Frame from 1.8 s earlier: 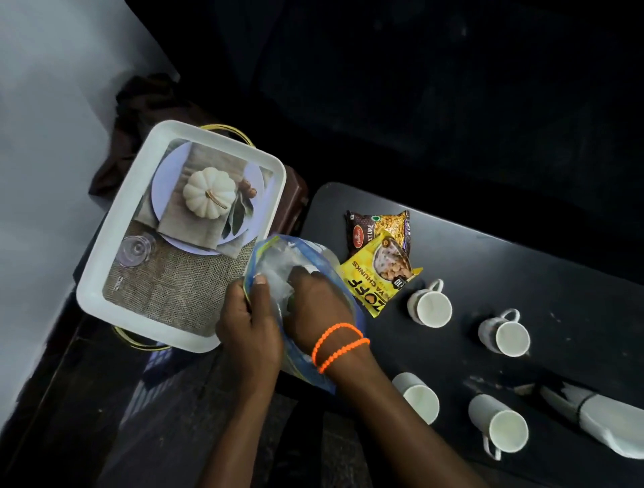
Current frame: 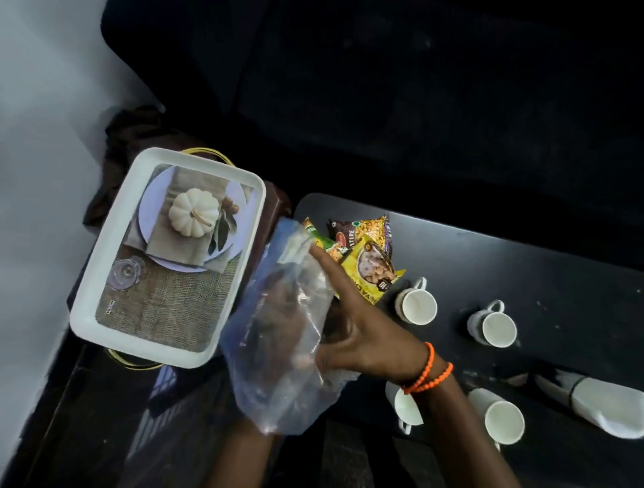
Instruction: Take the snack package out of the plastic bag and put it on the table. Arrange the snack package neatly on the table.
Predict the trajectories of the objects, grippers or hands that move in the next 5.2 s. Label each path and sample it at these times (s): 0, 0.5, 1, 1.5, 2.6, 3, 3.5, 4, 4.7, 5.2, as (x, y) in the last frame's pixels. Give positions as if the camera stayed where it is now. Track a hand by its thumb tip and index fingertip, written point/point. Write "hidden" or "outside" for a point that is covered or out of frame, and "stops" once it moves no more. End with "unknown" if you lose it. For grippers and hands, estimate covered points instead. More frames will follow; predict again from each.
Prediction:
clear and blue plastic bag: (282, 332) (472, 311) outside outside hidden hidden hidden hidden hidden hidden
yellow soya chunks packet: (370, 269) (370, 269) (370, 269) (370, 269) (370, 269) (370, 269) (354, 277) (362, 282) (459, 244) (446, 259)
right hand: (306, 353)/(312, 248) (475, 300)/(474, 302) (624, 402)/outside outside outside outside (373, 266)/(382, 248) (381, 266)/(379, 265) (472, 235)/(473, 211) (463, 273)/(463, 245)

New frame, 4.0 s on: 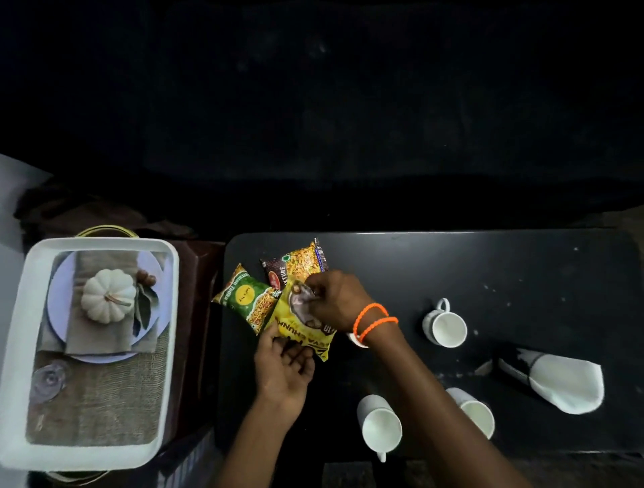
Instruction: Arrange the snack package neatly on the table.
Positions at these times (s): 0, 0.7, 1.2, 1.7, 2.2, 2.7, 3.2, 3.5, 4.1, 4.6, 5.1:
yellow soya chunks packet: (303, 318) (395, 249) (387, 266) (386, 267) (389, 267) (389, 267) (383, 268) (382, 268) (393, 266) stops
brown mixture snack packet: (296, 266) (296, 266) (296, 266) (296, 266) (307, 253) (309, 265) (315, 266) (314, 268) stops
green snack packet: (248, 298) (248, 298) (248, 298) (248, 298) (248, 298) (248, 298) (248, 298) (248, 298) (239, 300) (319, 275) (472, 262)
left hand: (279, 324)/(301, 332) (374, 250)/(371, 233) (385, 283)/(373, 237) (348, 262)/(348, 239) (303, 270)/(303, 235) (307, 278)/(305, 242) (320, 286)/(319, 241) (320, 279)/(307, 238) (241, 300)/(227, 304) (309, 269)/(293, 255) (463, 279)/(466, 247)
right hand: (310, 304)/(307, 303) (402, 240)/(400, 213) (404, 279)/(398, 250) (395, 258)/(398, 230) (306, 273)/(321, 255) (321, 274)/(323, 242) (395, 261)/(383, 236) (393, 274)/(382, 243) (259, 303)/(253, 292) (319, 278)/(331, 243) (470, 271)/(486, 243)

